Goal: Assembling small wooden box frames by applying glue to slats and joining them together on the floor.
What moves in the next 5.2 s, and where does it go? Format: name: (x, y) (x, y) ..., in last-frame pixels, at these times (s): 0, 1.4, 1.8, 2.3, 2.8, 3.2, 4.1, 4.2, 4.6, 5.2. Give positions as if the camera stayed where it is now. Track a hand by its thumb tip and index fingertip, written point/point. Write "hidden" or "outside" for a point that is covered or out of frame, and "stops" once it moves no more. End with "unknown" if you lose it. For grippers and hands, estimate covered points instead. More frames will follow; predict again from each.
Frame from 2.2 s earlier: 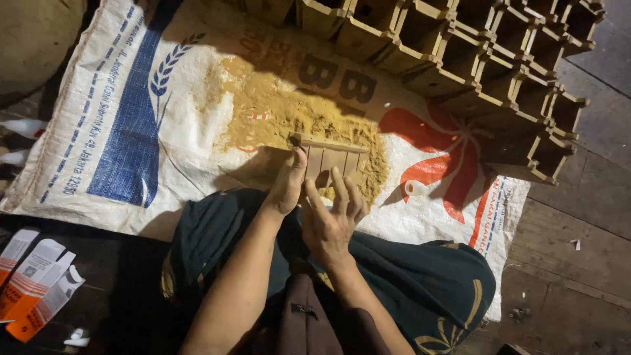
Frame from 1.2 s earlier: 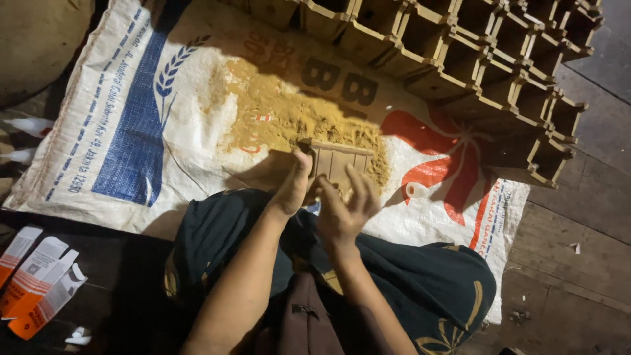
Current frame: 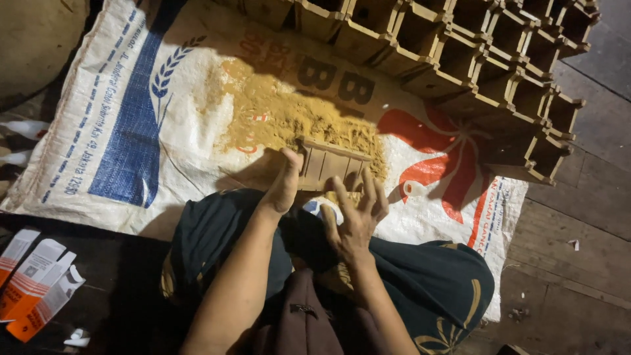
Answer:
left hand: (287, 152)/(312, 144) (291, 145)/(322, 131) (284, 155)/(307, 156) (303, 142)/(329, 170) (299, 149)/(318, 136) (291, 151)/(307, 142) (283, 152)/(306, 141) (283, 149)/(305, 138) (286, 147)/(295, 172) (292, 152)/(293, 175)
right hand: (322, 204)/(333, 180) (348, 205)/(348, 197) (336, 200)/(340, 199) (318, 185)/(319, 183) (304, 202)/(309, 187) (307, 201)/(313, 184) (356, 198)/(357, 195) (355, 207)/(352, 199) (363, 196)/(367, 194) (359, 198)/(368, 191)

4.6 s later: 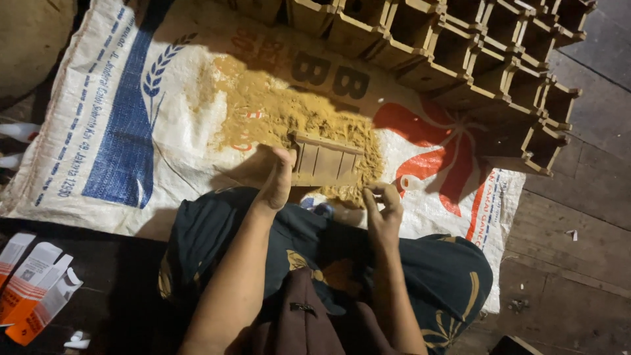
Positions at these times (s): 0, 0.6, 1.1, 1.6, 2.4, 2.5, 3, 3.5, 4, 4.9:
small grooved wooden box frame: (326, 163) (330, 171) (331, 173) (328, 171) (329, 171) (330, 173) (331, 176) (330, 172) (328, 162) (332, 162)
left hand: (281, 144)/(291, 168) (287, 149)/(289, 172) (282, 147)/(304, 171) (284, 150)/(316, 152) (290, 143)/(317, 158) (292, 152)/(313, 169) (295, 155)/(317, 158) (295, 153)/(312, 150) (290, 144)/(310, 132) (294, 143)/(324, 128)
right hand: (361, 191)/(364, 190) (356, 194)/(365, 186) (360, 189)/(372, 183) (350, 189)/(366, 179) (344, 194)/(349, 191) (336, 197)/(347, 190) (338, 200)/(356, 190) (366, 181)/(370, 176) (364, 187)/(365, 193) (315, 196)/(320, 183)

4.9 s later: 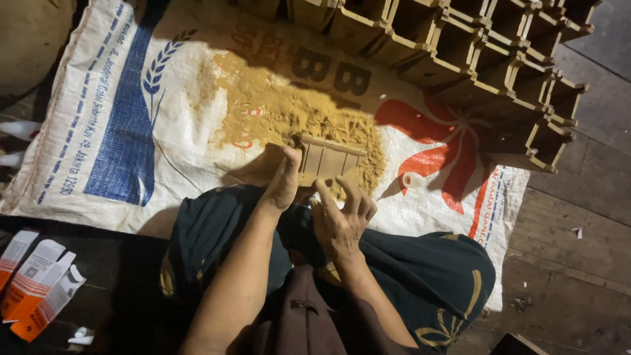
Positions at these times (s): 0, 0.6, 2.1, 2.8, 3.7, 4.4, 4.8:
left hand: (290, 143)/(322, 127) (286, 144)/(319, 133) (284, 147)/(302, 132) (299, 149)/(319, 165) (287, 146)/(321, 138) (280, 148)/(290, 169) (280, 148)/(301, 165)
right hand: (313, 196)/(318, 183) (312, 205)/(323, 188) (343, 203)/(346, 198) (318, 188)/(330, 182) (332, 171)/(344, 173) (365, 186)/(364, 189) (354, 191)/(365, 183)

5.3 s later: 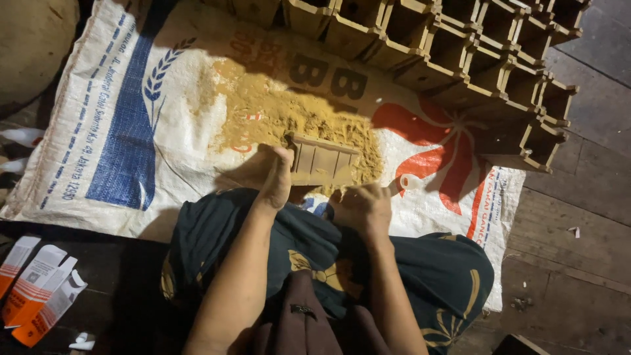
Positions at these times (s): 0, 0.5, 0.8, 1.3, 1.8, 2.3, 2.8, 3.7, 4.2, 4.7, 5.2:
small grooved wooden box frame: (321, 161) (327, 169) (327, 173) (327, 174) (327, 169) (330, 175) (327, 167) (325, 162) (328, 164) (327, 163) (330, 167)
left hand: (280, 150)/(301, 169) (288, 147)/(290, 170) (286, 151)/(312, 147) (290, 149)/(312, 141) (290, 154)/(309, 160) (294, 151)/(310, 168) (298, 145)/(322, 137) (292, 146)/(322, 132) (302, 151)/(329, 134) (286, 148)/(307, 131) (289, 145)/(323, 157)
right hand: (328, 206)/(337, 195) (351, 195)/(357, 193) (351, 194)/(360, 189) (341, 193)/(360, 180) (357, 200)/(363, 194) (337, 186)/(350, 189) (368, 187)/(365, 188) (323, 196)/(323, 183) (319, 200)/(321, 186) stops

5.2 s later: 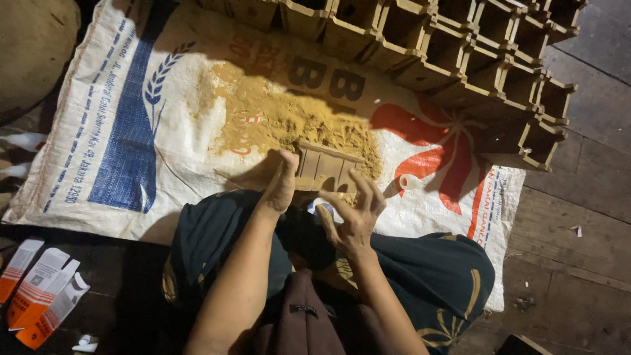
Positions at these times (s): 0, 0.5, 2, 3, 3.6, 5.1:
small white glue bottle: (406, 182) (406, 182) (314, 215) (338, 213) (314, 206) (313, 207)
left hand: (285, 146)/(319, 157) (285, 151)/(306, 135) (278, 146)/(293, 170) (272, 155)/(296, 146) (274, 143)/(313, 159) (279, 144)/(304, 134)
right hand: (319, 204)/(322, 189) (309, 207)/(312, 185) (303, 208)/(310, 199) (325, 217)/(343, 200) (315, 212)/(321, 200) (314, 208)/(317, 200)

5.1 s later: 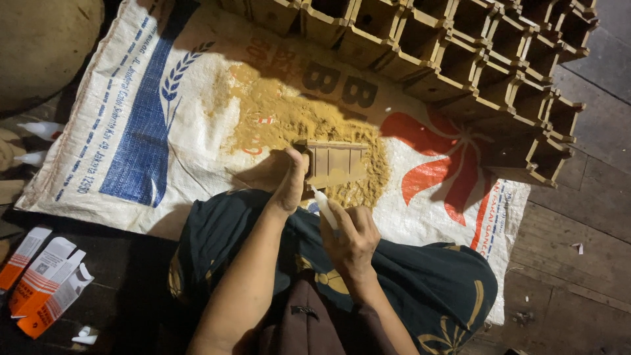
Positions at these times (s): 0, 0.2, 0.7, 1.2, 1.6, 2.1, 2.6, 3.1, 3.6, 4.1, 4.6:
small grooved wooden box frame: (336, 164) (336, 163) (335, 163) (335, 164) (333, 164) (332, 165) (332, 165) (331, 166) (324, 160) (325, 158) (342, 173)
small white glue bottle: (326, 209) (330, 208) (339, 204) (348, 204) (352, 203) (357, 202) (364, 201) (370, 200) (407, 200) stops
left hand: (292, 146)/(315, 138) (292, 152)/(306, 147) (291, 146)/(308, 135) (296, 148)/(310, 136) (288, 158)/(302, 148) (286, 157)/(300, 150) (286, 157)/(309, 148) (286, 157)/(305, 152) (278, 157)/(308, 164) (261, 147)/(311, 137) (277, 154)/(331, 147)
right hand: (326, 210)/(329, 203) (328, 210)/(332, 204) (340, 206)/(344, 200) (349, 205)/(352, 199) (351, 202)/(355, 197) (357, 203)/(361, 198) (362, 203)/(369, 198) (367, 202)/(374, 196) (398, 201)/(413, 199) (405, 201)/(436, 195) (361, 198)/(374, 187)

